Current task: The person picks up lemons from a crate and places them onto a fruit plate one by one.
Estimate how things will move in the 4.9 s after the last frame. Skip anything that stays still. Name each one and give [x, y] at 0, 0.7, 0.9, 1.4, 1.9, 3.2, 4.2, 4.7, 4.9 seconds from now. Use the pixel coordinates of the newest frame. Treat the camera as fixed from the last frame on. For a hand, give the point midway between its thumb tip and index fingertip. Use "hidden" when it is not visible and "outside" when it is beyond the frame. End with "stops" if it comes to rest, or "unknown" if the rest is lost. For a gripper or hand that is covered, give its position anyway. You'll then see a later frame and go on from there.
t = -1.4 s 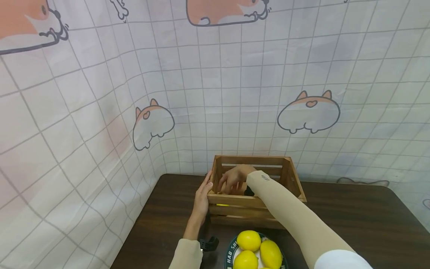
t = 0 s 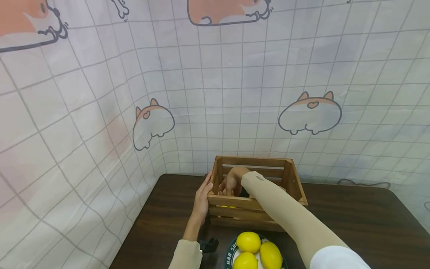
yellow lemon: [228, 205] [233, 188] [235, 181] [242, 179] [255, 186] [280, 221] [292, 260] [291, 268] [288, 268]
right hand: [223, 196] [230, 184] [233, 178] [241, 176] [254, 183] [279, 216] [290, 252] [289, 258] [286, 258]

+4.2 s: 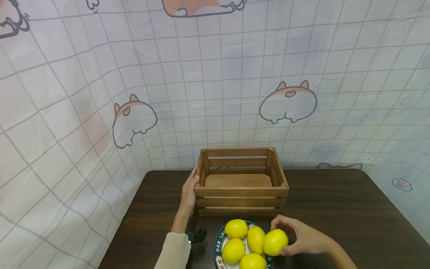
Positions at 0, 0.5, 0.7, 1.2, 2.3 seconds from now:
yellow lemon: [275, 242] [274, 249] [272, 249] [269, 251] [268, 253]
right hand: [273, 235] [272, 241] [270, 241] [268, 243] [270, 233]

